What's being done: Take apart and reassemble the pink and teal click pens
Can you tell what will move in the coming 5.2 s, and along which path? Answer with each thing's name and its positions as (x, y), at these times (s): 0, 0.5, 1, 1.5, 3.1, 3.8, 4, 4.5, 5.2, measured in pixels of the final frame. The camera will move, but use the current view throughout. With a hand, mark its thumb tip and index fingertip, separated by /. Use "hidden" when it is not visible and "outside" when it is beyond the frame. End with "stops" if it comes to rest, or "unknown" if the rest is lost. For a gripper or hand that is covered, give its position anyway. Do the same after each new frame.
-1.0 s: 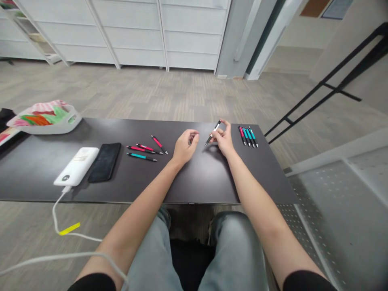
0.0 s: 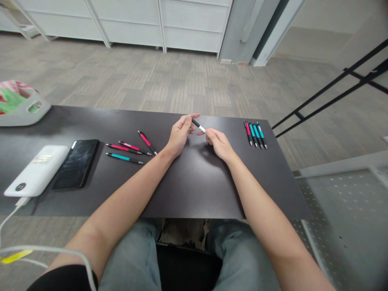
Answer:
left hand: (194, 110)/(197, 118) (188, 115)/(195, 121) (193, 115)/(196, 119) (195, 117)/(198, 121) (204, 118)/(199, 125) (203, 116)/(194, 123) stops

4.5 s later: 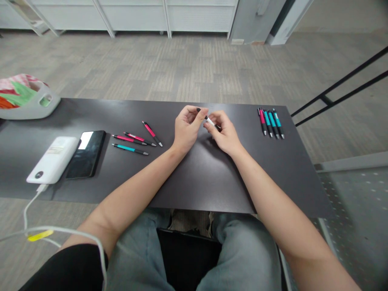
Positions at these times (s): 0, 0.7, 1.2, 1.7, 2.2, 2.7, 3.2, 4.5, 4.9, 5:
white pen barrel: (212, 123) (210, 122) (213, 117) (215, 115) (218, 113) (219, 116) (218, 120) (222, 116) stops
black pen grip section: (201, 112) (200, 111) (186, 103) (198, 119) (200, 123) stops
thin white ink refill: hidden hidden (207, 110) (211, 107) (213, 106) (213, 111) (209, 116) (214, 110) stops
small pen spring: hidden hidden (203, 105) (209, 104) (211, 102) (210, 108) (203, 112) (205, 122) stops
left hand: (212, 103)/(199, 113) (210, 102)/(197, 112) (191, 87)/(184, 98) (208, 119)/(200, 119) (203, 129)/(203, 119) (204, 126)/(203, 114) (206, 109)/(200, 114) (211, 126)/(208, 116) stops
right hand: (196, 123)/(210, 122) (199, 120)/(208, 124) (204, 117)/(212, 118) (205, 113)/(215, 115) (213, 108)/(214, 114) (210, 113)/(217, 120) (209, 120)/(211, 124) (211, 112)/(216, 119) stops

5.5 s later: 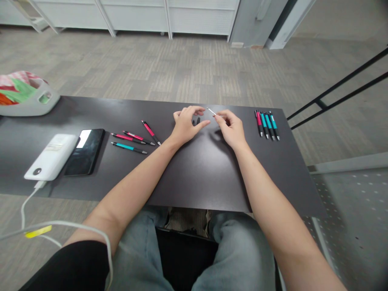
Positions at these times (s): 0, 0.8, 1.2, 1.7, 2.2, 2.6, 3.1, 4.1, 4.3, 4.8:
thin white ink refill: (212, 112) (209, 124) (213, 129) (207, 123) stops
left hand: (208, 123)/(205, 113) (212, 128)/(209, 129) (212, 139)/(213, 135) (208, 131)/(210, 130) (202, 116)/(201, 116) (201, 116)/(201, 117) (206, 121)/(205, 121) (209, 122)/(208, 121) (212, 131)/(212, 126) (211, 135)/(215, 136)
right hand: (209, 114)/(213, 120) (223, 102)/(217, 112) (222, 104)/(216, 110) (213, 111)/(218, 109) (213, 120)/(218, 117) (210, 121)/(218, 115) (215, 120)/(220, 118) (212, 121)/(216, 122) (212, 120)/(216, 121) (213, 124)/(216, 120)

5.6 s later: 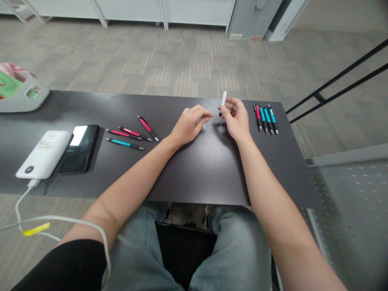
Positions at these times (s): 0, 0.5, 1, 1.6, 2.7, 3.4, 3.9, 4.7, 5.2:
white pen barrel: (223, 102) (218, 107) (213, 112) (212, 114) (222, 104) (226, 102) (226, 102) (221, 105) (220, 109)
thin white ink refill: (204, 125) (204, 125) (204, 125) (204, 125) (206, 123) (214, 125) (215, 138) (205, 109) (202, 107)
left hand: (207, 119)/(211, 119) (208, 111)/(207, 113) (207, 109)/(202, 108) (212, 115)/(201, 112) (205, 129)/(208, 128) (213, 138)/(207, 137) (209, 136)/(207, 137) (209, 108)/(200, 110) (205, 104)/(195, 103)
right hand: (212, 103)/(219, 101) (205, 110)/(216, 111) (206, 116)/(210, 114) (207, 117)/(207, 114) (210, 104)/(219, 107) (216, 103)/(221, 105) (218, 100)/(222, 104) (212, 105)/(218, 106) (211, 110)/(216, 111)

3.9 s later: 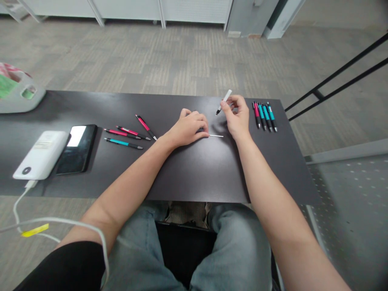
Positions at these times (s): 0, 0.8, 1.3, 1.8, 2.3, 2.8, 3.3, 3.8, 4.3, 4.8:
white pen barrel: (225, 99) (220, 103) (219, 107) (212, 114) (206, 114) (205, 114) (213, 108) (214, 108) (211, 112) (211, 112)
thin white ink refill: (214, 136) (203, 106) (200, 104) (198, 107) (197, 99) (197, 101) (210, 88) (209, 86) (197, 97) (197, 99)
small pen spring: (200, 118) (200, 118) (200, 118) (200, 118) (200, 118) (200, 118) (201, 120) (202, 122) (189, 94) (192, 97)
left hand: (208, 134)/(206, 135) (208, 106)/(199, 108) (204, 102)/(193, 101) (207, 110)/(198, 104) (208, 97)/(194, 104) (208, 98)/(195, 106) (202, 117)/(201, 114) (205, 122)/(202, 120) (189, 87)/(184, 92) (195, 91)/(188, 95)
right hand: (216, 98)/(220, 102) (211, 103)/(217, 104) (210, 108)/(215, 109) (200, 116)/(204, 113) (198, 119)/(200, 116) (199, 118)/(199, 116) (204, 110)/(206, 107) (205, 110)/(208, 109) (203, 114)/(207, 115) (202, 116)/(206, 115)

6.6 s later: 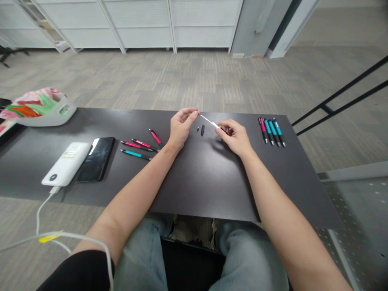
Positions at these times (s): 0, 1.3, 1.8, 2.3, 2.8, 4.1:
black pen grip section: (202, 130) (202, 130) (190, 110) (193, 111) (194, 112) (208, 123)
left hand: (202, 108)/(195, 112) (207, 136)/(203, 126) (195, 104)/(186, 106) (196, 104)/(187, 107) (196, 106)/(188, 107) (214, 122)/(202, 120)

